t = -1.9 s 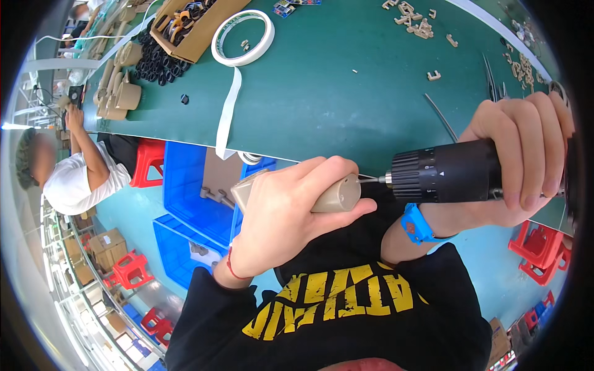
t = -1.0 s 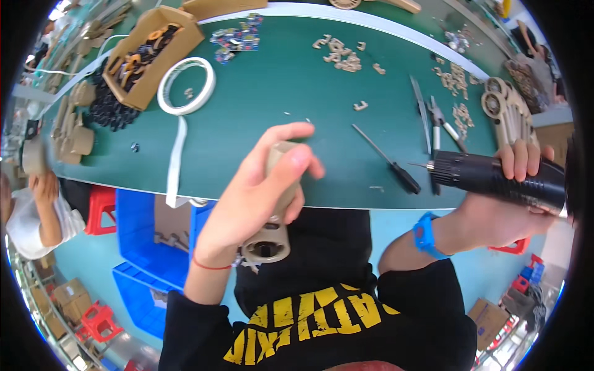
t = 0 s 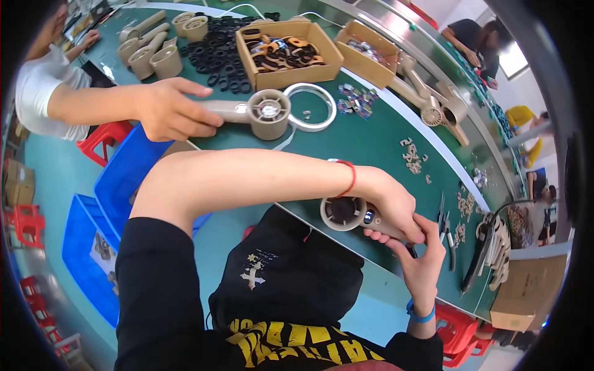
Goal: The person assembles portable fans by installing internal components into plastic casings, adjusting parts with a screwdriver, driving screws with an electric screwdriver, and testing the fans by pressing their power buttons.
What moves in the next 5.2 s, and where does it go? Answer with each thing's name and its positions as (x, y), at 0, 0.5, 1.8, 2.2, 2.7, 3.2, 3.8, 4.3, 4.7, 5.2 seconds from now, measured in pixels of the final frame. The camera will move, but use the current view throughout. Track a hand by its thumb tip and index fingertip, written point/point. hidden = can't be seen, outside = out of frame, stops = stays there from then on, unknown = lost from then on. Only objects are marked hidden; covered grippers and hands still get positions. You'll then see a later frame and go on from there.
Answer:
beige handheld fan with black rotor: (369, 219) hidden hidden hidden (362, 217) (362, 217) (362, 217) (361, 186) (322, 143) (322, 143)
beige handheld fan with open spoked head: (246, 112) (246, 112) (146, 72) (116, 143) (166, 166) (185, 195) (222, 220) (287, 247) (291, 247) (364, 181)
small black oval display cover: (248, 113) (248, 113) (248, 113) (248, 113) (241, 109) (233, 106) hidden hidden hidden (400, 223)
beige fan handle cover: (385, 226) hidden hidden hidden (380, 243) (380, 243) (373, 224) (365, 205) (300, 149) (300, 149)
small beige button with red-and-white sticker: (378, 221) hidden hidden hidden hidden hidden hidden hidden (319, 144) (319, 144)
left hand: (423, 239)/(385, 240) (405, 229)/(399, 215) (135, 102)/(137, 84) (110, 171)/(120, 147) (149, 198)/(157, 168) (141, 216)/(149, 185) (174, 206)/(184, 151) (254, 208)/(323, 179) (283, 218)/(329, 182) (380, 143)/(395, 133)
right hand: (389, 241)/(414, 216) (385, 245)/(405, 230) (232, 149)/(231, 121) (230, 157)/(227, 140) (252, 139)/(243, 131) (247, 113)/(253, 106) (364, 221)/(367, 209) (357, 218)/(354, 209) (365, 218)/(358, 209) (393, 234)/(396, 219)

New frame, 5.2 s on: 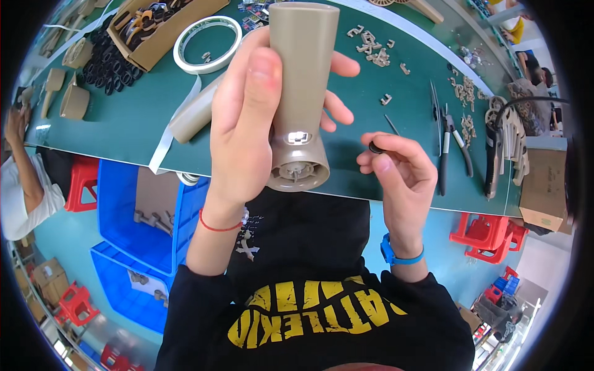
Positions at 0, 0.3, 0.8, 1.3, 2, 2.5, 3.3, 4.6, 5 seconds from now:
beige handheld fan with open spoked head: (301, 107) (303, 102) (304, 105) (310, 100) (317, 92) (304, 129) (325, 145) (369, 166) (355, 160)
small black oval display cover: (376, 147) (360, 138) (352, 130) (331, 124) (315, 148) (303, 166) (312, 178) hidden hidden
left hand: (260, 50)/(312, 24) (279, 42)/(312, 25) (279, 54)/(313, 35) (292, 72)/(307, 25) (309, 78)/(306, 17) (322, 190)/(287, 67) (314, 188)/(315, 79) (351, 184)/(356, 136) (333, 189)/(354, 135)
right hand: (376, 160)/(374, 139) (359, 155)/(363, 117) (351, 148)/(353, 116) (340, 140)/(336, 125) (343, 132)/(328, 119) (335, 178)/(325, 163) (441, 110)/(445, 95) (376, 177)/(365, 167) (390, 203)/(374, 173)

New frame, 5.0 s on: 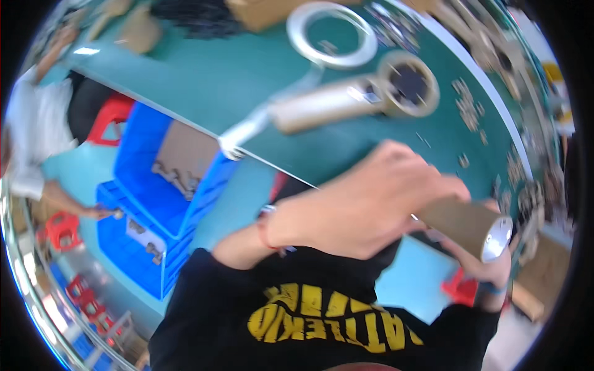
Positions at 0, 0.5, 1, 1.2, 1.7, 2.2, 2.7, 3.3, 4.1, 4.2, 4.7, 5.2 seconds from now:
beige handheld fan with open spoked head: (445, 218) (347, 113) (137, 113) (108, 98) (237, 136) (292, 154) (384, 149) (386, 160) (236, 185) (147, 132) (119, 24) (118, 24)
small black oval display cover: hidden hidden hidden hidden hidden hidden (405, 180) (423, 196) (220, 200) hidden hidden hidden
left hand: (415, 233)/(456, 198) (381, 166)/(362, 65) (107, 99)/(135, 73) (86, 91)/(103, 68) (196, 157)/(269, 30) (321, 198)/(350, 76) (406, 205)/(390, 77) (419, 233)/(417, 89) (166, 206)/(195, 169) (109, 179)/(120, 147) (99, 44)/(105, 42) (130, 27)/(113, 12)
right hand: (444, 257)/(441, 226) (495, 210)/(492, 200) (494, 218)/(497, 205) (474, 218)/(476, 204) (484, 206)/(495, 181) (492, 208)/(499, 188) (391, 278)/(436, 169) (465, 283)/(417, 165) (308, 252)/(320, 133) (296, 239)/(302, 130) (318, 182)/(308, 171) (308, 190)/(296, 182)

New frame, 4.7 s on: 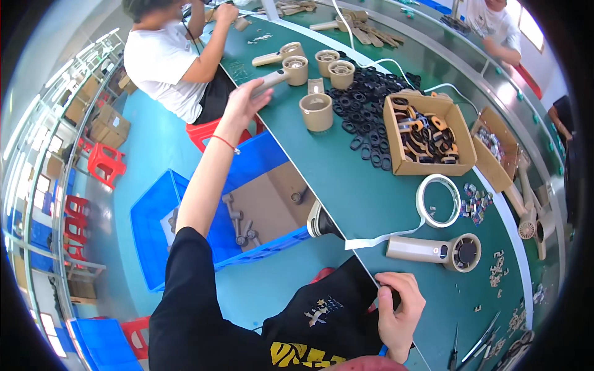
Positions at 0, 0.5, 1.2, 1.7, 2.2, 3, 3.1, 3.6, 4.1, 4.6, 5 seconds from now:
beige handheld fan with black rotor: (438, 251) (438, 251) (438, 251) (438, 251) (438, 251) (389, 181) (387, 185) (395, 233) (410, 291) (422, 306) (435, 308)
beige handheld fan with open spoked head: (281, 76) (280, 77) (280, 70) (270, 66) (293, 76) stops
beige fan handle cover: (418, 249) (418, 249) (418, 249) (418, 249) (418, 249) (361, 212) (358, 219) (368, 242) (378, 288) (401, 294) hidden
small beige button with red-and-white sticker: (436, 250) (436, 250) (436, 250) (436, 250) (436, 250) (405, 244) (403, 244) (378, 239) (395, 293) (420, 311) hidden
left hand: (259, 79)/(261, 80) (289, 86)/(282, 62) (286, 87)/(279, 62) (277, 81)/(266, 60) (408, 230)/(417, 211) (389, 196)/(390, 180) (381, 201)/(385, 184) (399, 251)/(394, 227) (387, 303)/(410, 270) (399, 322)/(422, 262) (429, 333)/(447, 299)
right hand: (382, 289)/(380, 280) (373, 291)/(371, 284) (358, 296)/(362, 284) (415, 328)/(422, 322) (414, 319)/(421, 312) (420, 323)/(421, 317) (420, 322)/(421, 316) (411, 303)/(447, 264) (404, 329)/(472, 295) (408, 322)/(446, 300) (457, 350)/(485, 320)

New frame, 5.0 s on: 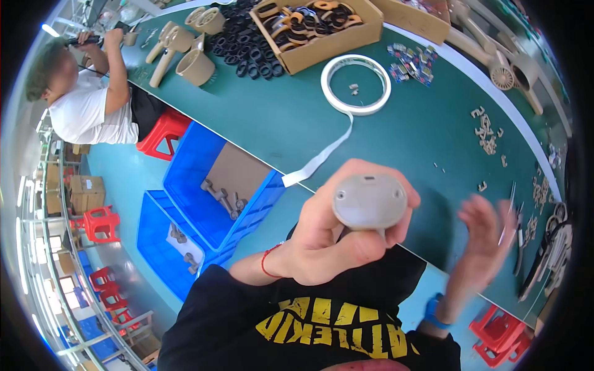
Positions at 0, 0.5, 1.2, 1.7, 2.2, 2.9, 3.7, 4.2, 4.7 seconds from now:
beige handheld fan with black rotor: (368, 209) (297, 224) (351, 233) (375, 221) (410, 205) (406, 199) (408, 198) (408, 199) (402, 193)
beige fan handle cover: hidden hidden (356, 233) (423, 229) (433, 226) (501, 229) (459, 208) (458, 198) (499, 227)
small beige button with red-and-white sticker: hidden hidden hidden hidden (415, 212) hidden hidden hidden (507, 213)
left hand: (362, 255)/(398, 187) (312, 289)/(343, 213) (374, 255)/(387, 231) (428, 251)/(401, 225) (376, 210)/(408, 181) (385, 207)/(412, 182) (384, 206)/(408, 181) (382, 207)/(409, 182) (378, 209)/(405, 178)

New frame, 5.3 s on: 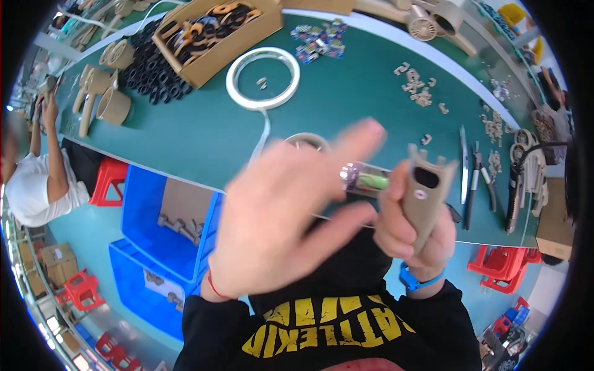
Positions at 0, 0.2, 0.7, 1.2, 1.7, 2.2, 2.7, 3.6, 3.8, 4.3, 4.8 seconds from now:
beige handheld fan with black rotor: (345, 174) (345, 174) (342, 181) (339, 170) (327, 178) (326, 182) (324, 182) (301, 159) stops
beige fan handle cover: (423, 198) (389, 215) (337, 219) (320, 221) (449, 199) (419, 198) (411, 196) (403, 207) (408, 208) (406, 197) (400, 192)
small beige button with red-and-white sticker: (420, 194) hidden hidden hidden hidden hidden hidden (401, 199) (400, 206) (394, 193) (391, 190)
left hand: (353, 211)/(363, 148) (303, 213)/(286, 127) (308, 198)/(302, 139) (303, 189)/(290, 133) (281, 182)/(259, 126) (312, 183)/(294, 120) (307, 179)/(290, 125) (391, 247)/(389, 185) (384, 221)/(394, 182) (373, 203)/(389, 184) (372, 198)/(381, 187)
right hand: (431, 177)/(391, 193) (374, 246)/(367, 173) (336, 237)/(321, 170) (316, 238)/(305, 163) (441, 204)/(440, 168) (421, 190)/(405, 180) (408, 188)/(396, 191) (406, 202)/(402, 172) (404, 205)/(409, 180) (399, 212)/(406, 181) (391, 209)/(401, 178)

